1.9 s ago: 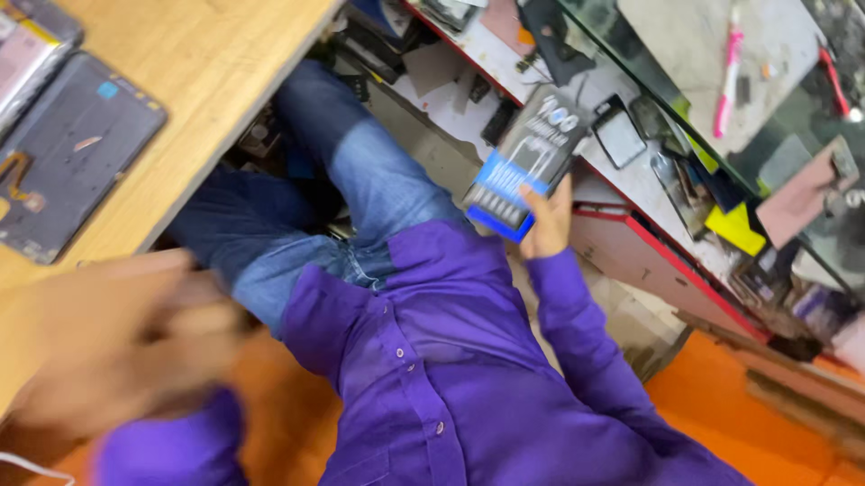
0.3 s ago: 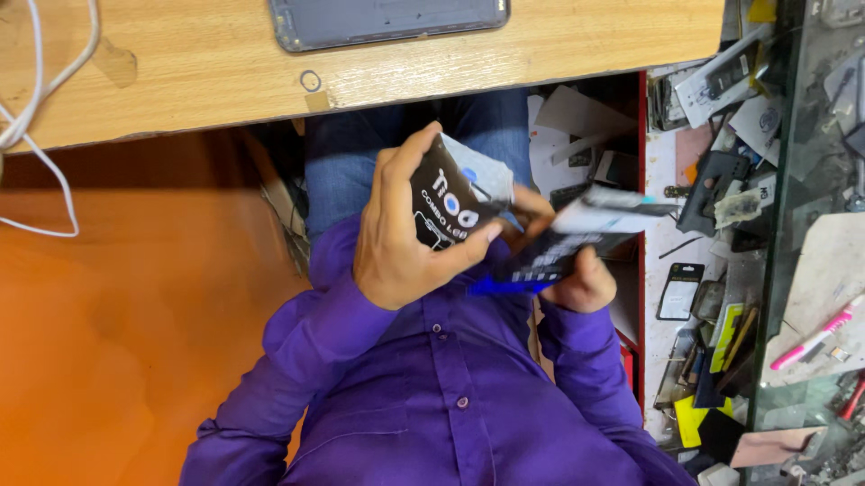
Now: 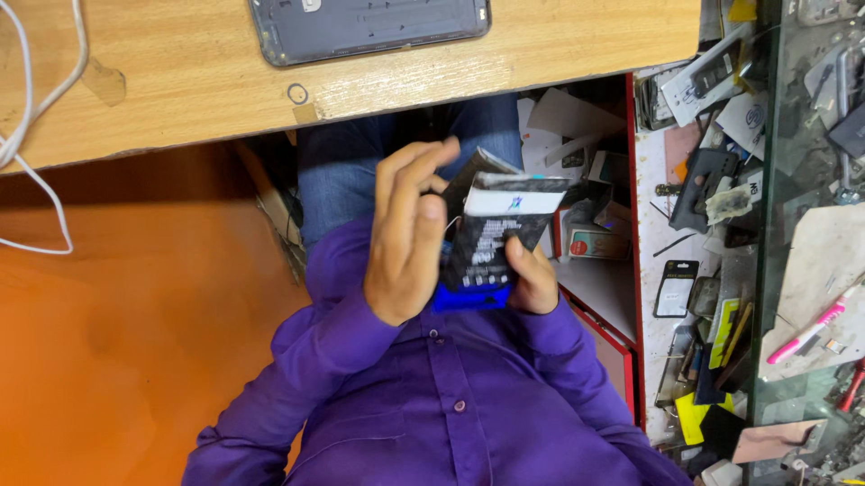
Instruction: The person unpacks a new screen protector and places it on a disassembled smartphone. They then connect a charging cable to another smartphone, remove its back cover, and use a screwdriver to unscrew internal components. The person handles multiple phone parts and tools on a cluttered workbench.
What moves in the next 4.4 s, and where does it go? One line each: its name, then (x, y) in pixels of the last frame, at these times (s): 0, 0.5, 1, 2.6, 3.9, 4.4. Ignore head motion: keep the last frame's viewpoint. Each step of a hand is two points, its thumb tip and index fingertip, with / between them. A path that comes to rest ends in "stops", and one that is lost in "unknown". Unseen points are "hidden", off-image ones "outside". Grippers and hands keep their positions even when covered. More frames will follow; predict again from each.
black and blue printed outer sleeve: (469, 178) (596, 228) (694, 279) (725, 326) stops
black inner pouch with white band and blue end: (497, 240) (443, 226) (452, 240) (323, 150) hidden hidden
replacement screen with PREMIUM film: hidden hidden hidden (606, 98) (549, 156) (449, 203)
left hand: (438, 206)/(443, 156) (420, 207)/(421, 173) (477, 293)/(433, 144) (377, 214)/(346, 32) unknown
right hand: (515, 244)/(481, 211) (604, 220)/(643, 194) (701, 271)/(723, 299) (745, 97)/(716, 34) (631, 172)/(630, 124) (485, 255)/(566, 157)

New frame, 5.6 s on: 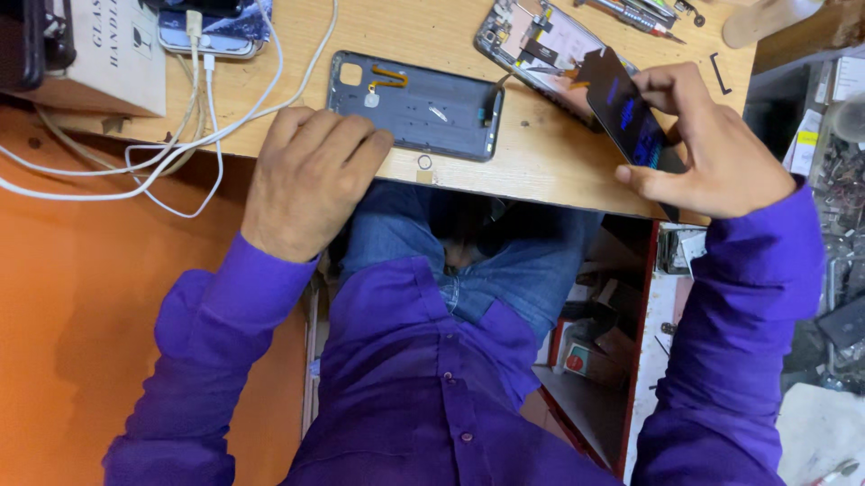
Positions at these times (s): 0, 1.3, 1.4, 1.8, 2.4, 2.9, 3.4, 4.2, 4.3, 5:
replacement screen with PREMIUM film: (631, 124) (704, 208) (714, 226) (810, 320) (642, 213) (588, 159) (576, 172) (587, 157) (634, 140) (553, 171)
opened smartphone body with battery: (547, 57) (618, 163) (610, 178) (622, 184) (584, 174) (523, 157) (527, 168) (526, 182) (537, 174) (534, 181)
dark grey phone back cover: (415, 107) (517, 98) stops
phone motherboard: (508, 26) (554, 154) (546, 178) (529, 187) hidden hidden hidden hidden hidden hidden
left hand: (369, 158)/(384, 136) (535, 225)/(544, 180) (523, 240)/(538, 204) (516, 212)/(530, 195) (497, 165)/(505, 140) (493, 164)/(494, 148) (492, 160)/(500, 147) (483, 127)/(483, 161) (478, 118)/(490, 150) (448, 87)/(490, 140)
right hand: (621, 177)/(647, 79) (698, 252)/(701, 167) (710, 271)/(714, 181) (799, 367)/(825, 264) (640, 203)/(678, 157) (568, 144)/(635, 116) (598, 215)/(581, 126) (592, 200)/(605, 116) (630, 206)/(653, 121) (552, 215)/(567, 126)

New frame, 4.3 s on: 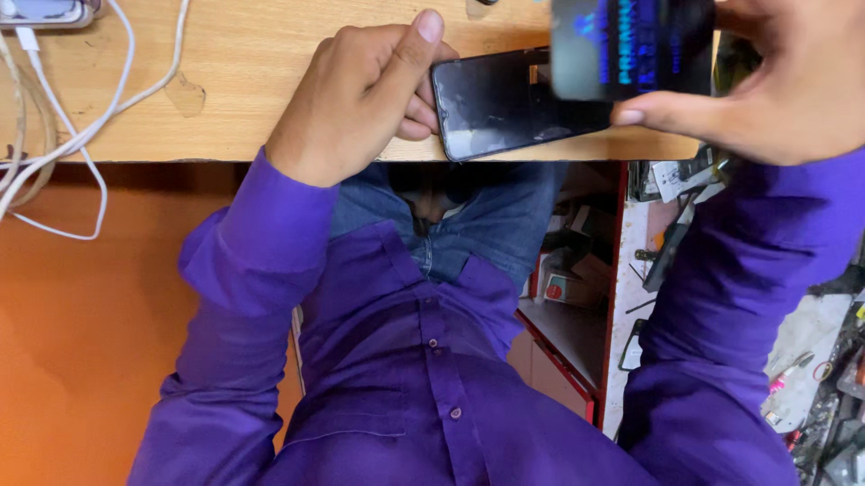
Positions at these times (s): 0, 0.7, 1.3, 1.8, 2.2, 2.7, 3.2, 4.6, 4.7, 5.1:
replacement screen with PREMIUM film: (632, 43) (528, 91) (521, 88) (521, 91) (514, 100) (516, 95) (517, 93) (743, 200) (732, 198) (691, 201)
opened smartphone body with battery: (524, 103) (524, 112) (516, 102) (519, 97) (516, 105) (514, 99) (514, 98) (445, 110) (439, 106) (442, 104)
left hand: (428, 18)/(446, 66) outside/(446, 52) (429, 84)/(448, 52) (423, 86)/(442, 40) (416, 87)/(436, 42) (410, 92)/(431, 45) (417, 106)/(437, 38) (350, 140)/(361, 121) (345, 139)/(359, 115) (382, 163)/(359, 115)
right hand: (623, 133)/(659, 14) (528, 149)/(547, 26) (563, 145)/(564, 29) (561, 154)/(582, 40) (583, 157)/(627, 17) (585, 153)/(608, 25) (565, 162)/(579, 30) (789, 303)/(721, 199) (775, 300)/(699, 193) (745, 286)/(657, 188)

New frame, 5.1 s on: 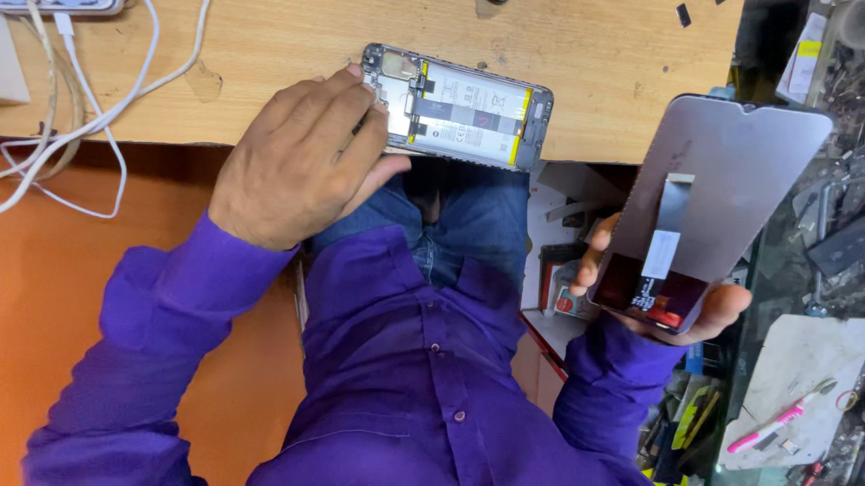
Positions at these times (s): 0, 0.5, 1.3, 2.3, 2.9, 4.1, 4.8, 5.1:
replacement screen with PREMIUM film: (703, 213) (566, 252) (635, 324) (554, 111) (587, 94) (637, 83) (668, 84) (532, 109)
opened smartphone body with battery: (456, 108) (428, 102) stops
phone motherboard: (391, 92) (366, 91) stops
left hand: (395, 165)/(375, 117) (463, 244)/(464, 216) (491, 326)/(503, 237) (417, 65)/(406, 15) (503, 190)/(447, 114) (492, 132)/(509, 90) (573, 190)/(588, 149) (528, 245)/(544, 218)
right hand: (756, 302)/(668, 200) (683, 286)/(561, 235) (540, 357)/(642, 239) (524, 156)/(532, 48) (596, 39)/outside (688, 15)/outside (727, 23)/outside (484, 95)/(488, 62)

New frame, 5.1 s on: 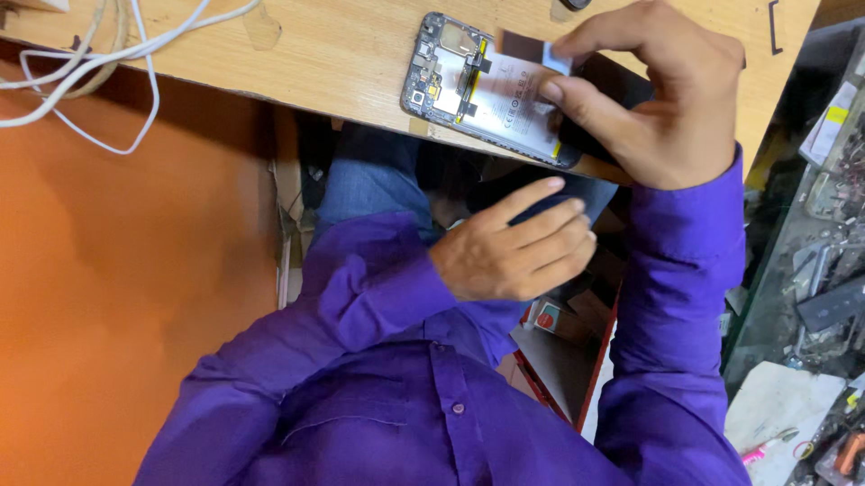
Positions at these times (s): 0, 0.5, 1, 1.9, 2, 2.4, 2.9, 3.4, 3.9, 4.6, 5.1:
replacement screen with PREMIUM film: (611, 111) (678, 123) (671, 105) (683, 96) stops
opened smartphone body with battery: (497, 90) (512, 84) (503, 71) (508, 60) (512, 56) (517, 54) (515, 63) stops
phone motherboard: (441, 70) (450, 72) (459, 60) (464, 58) (467, 55) (469, 54) (467, 55) (459, 60) (502, 53) (494, 59) (484, 63)
left hand: (566, 247)/(589, 223) (535, 169)/(555, 155) (454, 125)/(459, 87) (431, 97)/(450, 14) (440, 91)/(457, 9) (426, 92)/(427, 30) (443, 104)/(436, 69) (446, 108)/(437, 77) (398, 85)/(413, 35) (438, 113)/(435, 74) (444, 109)/(438, 79)
right hand: (568, 89)/(584, 56) (519, 87)/(519, 74) (524, 84)/(517, 66) (563, 74)/(561, 56) (565, 73)/(566, 56) (547, 91)/(539, 81) (494, 102)/(506, 36) (494, 108)/(495, 26) (502, 113)/(540, 11) (520, 115)/(548, 22) (510, 112)/(529, 23)

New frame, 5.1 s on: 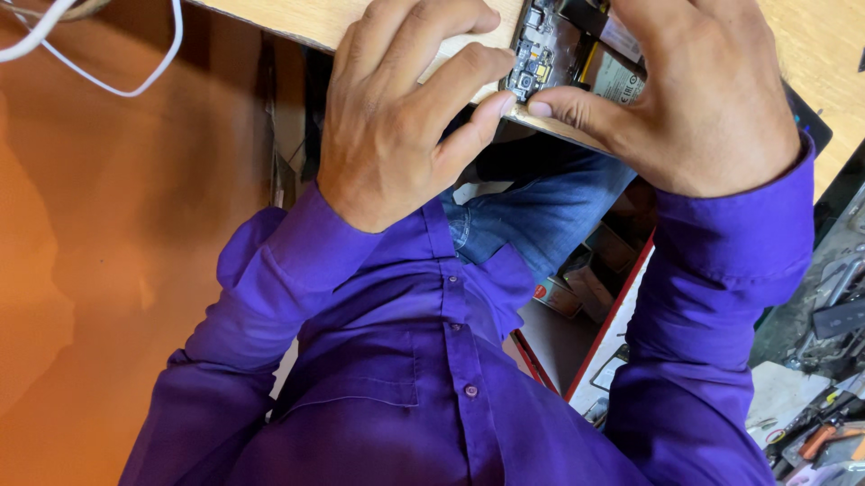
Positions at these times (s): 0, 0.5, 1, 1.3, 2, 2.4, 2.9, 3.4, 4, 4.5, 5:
phone motherboard: (545, 54) (553, 52) (547, 53) (548, 62) (547, 62) (545, 65) (554, 69) (592, 76) (640, 80) (644, 78) (635, 79)
left hand: (492, 105)/(493, 71) (477, 107)/(504, 68) (501, 107)/(507, 61) (494, 112)/(516, 69) (502, 102)/(504, 66) (510, 99)/(501, 70) (517, 105)/(502, 83) (516, 127)/(565, 95) (550, 131)/(568, 115) (561, 129)/(586, 115) (542, 147)/(553, 132)
right hand: (562, 112)/(607, 12) (564, 118)/(605, 25) (568, 120)/(602, 51) (572, 108)/(589, 65) (582, 107)/(608, 60) (583, 110)/(622, 42) (592, 104)/(627, 42) (600, 134)/(650, 50) (635, 133)/(687, 59) (646, 120)/(689, 55) (657, 106)/(695, 52)

